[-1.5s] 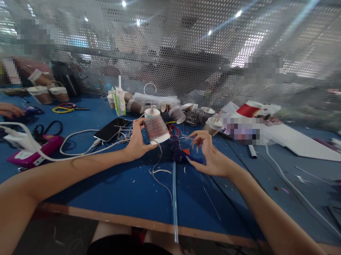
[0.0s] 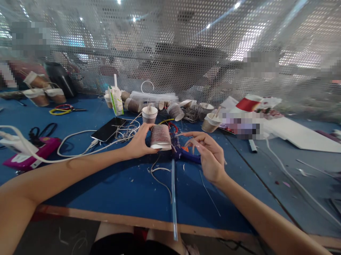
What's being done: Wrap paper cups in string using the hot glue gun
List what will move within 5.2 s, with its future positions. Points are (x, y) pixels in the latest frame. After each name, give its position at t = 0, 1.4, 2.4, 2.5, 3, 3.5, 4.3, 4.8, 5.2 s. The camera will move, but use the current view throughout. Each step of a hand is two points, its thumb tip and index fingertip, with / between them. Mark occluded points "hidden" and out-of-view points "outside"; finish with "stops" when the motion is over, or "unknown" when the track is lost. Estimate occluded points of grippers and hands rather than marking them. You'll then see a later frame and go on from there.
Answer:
string-wrapped paper cup: (161, 137) (161, 136) (161, 137) (161, 137) (161, 139) (161, 135) (167, 145) (163, 137) (164, 137)
left hand: (159, 149)/(158, 127) (159, 148)/(157, 124) (159, 150)/(158, 125) (158, 150)/(158, 125) (160, 151)/(159, 127) (159, 149)/(157, 124) (161, 164)/(165, 127) (163, 153)/(161, 124) (160, 150)/(158, 125)
right hand: (195, 141)/(192, 148) (191, 140)/(190, 146) (194, 136)/(197, 153) (196, 135)/(199, 151) (178, 160)/(163, 158) (204, 145)/(196, 159) (173, 156)/(194, 150) (184, 165)/(193, 164) (196, 143)/(197, 157)

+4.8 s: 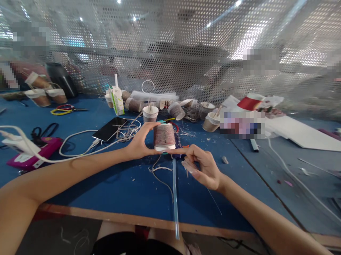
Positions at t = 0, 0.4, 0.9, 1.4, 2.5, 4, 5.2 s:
string-wrapped paper cup: (165, 137) (165, 137) (157, 126) (155, 123) (156, 126) (157, 126) (160, 128)
blue hot glue gun: (180, 146) (180, 146) (180, 146) (185, 143) (194, 147) (200, 139) (180, 150)
left hand: (164, 153)/(162, 124) (161, 150)/(159, 125) (159, 140)/(148, 118) (157, 136)/(144, 116) (154, 138)/(147, 117) (157, 139)/(147, 118) (157, 143)/(151, 122)
right hand: (186, 164)/(195, 164) (198, 143)/(199, 156) (191, 152)/(189, 142) (192, 147)/(188, 144) (181, 151)/(184, 153) (189, 141)/(195, 145) (176, 162)/(175, 155)

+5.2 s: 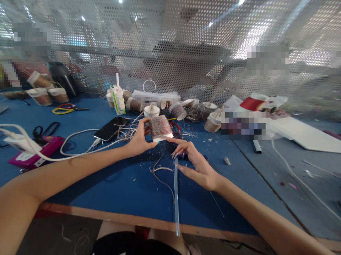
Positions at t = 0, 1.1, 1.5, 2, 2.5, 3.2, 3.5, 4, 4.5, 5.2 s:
string-wrapped paper cup: (161, 128) (163, 131) (163, 131) (161, 128) (156, 127) (167, 138) (163, 135) (162, 138) stops
tangled bunch of string scraps: (127, 129) (127, 129) (127, 129) (127, 129) (127, 129) (127, 129) (127, 129) (131, 127) (133, 126) (132, 112)
long brownish string scrap: (165, 183) (165, 183) (165, 183) (165, 183) (165, 183) (165, 183) (165, 183) (162, 165) (163, 165) (164, 168)
short white string scrap: (164, 168) (164, 168) (164, 168) (164, 168) (164, 168) (164, 168) (160, 167) (164, 162) (166, 161) (168, 164)
left hand: (158, 143)/(152, 121) (159, 144)/(154, 123) (160, 145)/(154, 123) (159, 141)/(152, 118) (157, 138)/(156, 117) (156, 142)/(169, 130) (153, 141)/(166, 124) (155, 135)/(162, 116) (135, 129)/(135, 124) (130, 90)/(128, 86)
right hand: (177, 162)/(177, 156) (196, 141)/(193, 140) (194, 146)/(190, 141) (194, 140)/(199, 138) (171, 162)/(174, 159) (164, 165)/(155, 161) (163, 164)/(158, 157) (174, 149)/(170, 146) (179, 146)/(176, 142) (182, 150)/(179, 159)

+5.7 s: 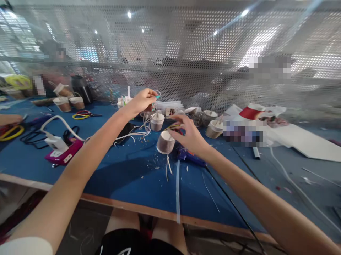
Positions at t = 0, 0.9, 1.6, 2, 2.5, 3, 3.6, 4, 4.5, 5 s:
string-wrapped paper cup: (166, 142) (166, 142) (166, 142) (166, 142) (165, 142) (163, 136) (154, 139) (153, 141) (155, 135) (168, 119)
tangled bunch of string scraps: (148, 117) (164, 108) (197, 105) (192, 110) (190, 108) (189, 116) (181, 118) (182, 120) hidden hidden
left hand: (155, 100)/(157, 96) (139, 114)/(146, 114) (133, 116)/(134, 116) (135, 116)/(135, 116) (169, 146)/(178, 127) (166, 132)/(172, 129) (150, 144)/(161, 133) (146, 145)/(161, 135) (149, 140)/(161, 129) (163, 128)/(169, 109)
right hand: (168, 130)/(167, 118) (175, 100)/(176, 102) (201, 90)/(195, 94) (191, 95)/(186, 99) (187, 89)/(179, 93) (182, 102)/(183, 97) (180, 112)/(180, 107) (182, 120)/(182, 119) (197, 113)/(196, 114) (185, 86)/(189, 96)

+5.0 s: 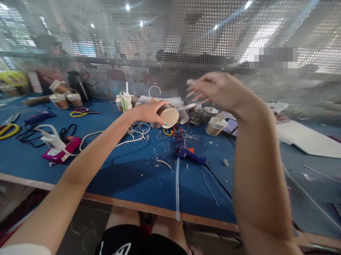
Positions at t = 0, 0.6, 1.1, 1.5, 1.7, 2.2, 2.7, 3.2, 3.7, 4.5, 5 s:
string-wrapped paper cup: (168, 116) (164, 141) (157, 136) (157, 136) (157, 136) (157, 136) (157, 136) (156, 136) (156, 135) (159, 137) (159, 137)
blue hot glue gun: (185, 153) (184, 150) (194, 144) (192, 149) (189, 150) (188, 150) (187, 150) (188, 150) (194, 143) stops
left hand: (162, 125)/(168, 106) (161, 150)/(167, 134) (158, 145)/(156, 125) (161, 144)/(155, 124) (162, 144)/(156, 125) (161, 145)/(156, 126) (161, 145)/(156, 126) (162, 144)/(156, 126) (162, 144)/(153, 124) (163, 148)/(156, 126) (162, 148)/(156, 125)
right hand: (186, 80)/(189, 91) (192, 157)/(189, 151) (186, 145)/(191, 149) (178, 152)/(185, 157) (177, 154)/(182, 160) (176, 155)/(185, 163) (178, 156)/(185, 165) (181, 156)/(187, 163) (186, 147)/(197, 150) (177, 127)/(178, 126) (173, 124)/(170, 119)

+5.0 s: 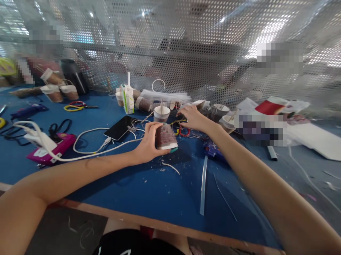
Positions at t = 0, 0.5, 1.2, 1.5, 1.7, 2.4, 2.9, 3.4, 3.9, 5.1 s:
left hand: (171, 151)/(164, 124) (170, 151)/(164, 125) (171, 150)/(164, 126) (170, 151)/(164, 126) (170, 150)/(165, 126) (170, 148)/(164, 125) (170, 149)/(164, 125) (172, 150)/(168, 123) (175, 155)/(174, 132) (168, 149)/(177, 134)
right hand: (181, 123)/(177, 116) (181, 116)/(179, 119) (186, 124)/(186, 128) (191, 126)/(192, 129) (183, 137)/(190, 139) (184, 141)/(183, 141) (184, 142)/(186, 141) (185, 137)/(186, 144) (189, 134)/(191, 143) (176, 146)/(179, 154)

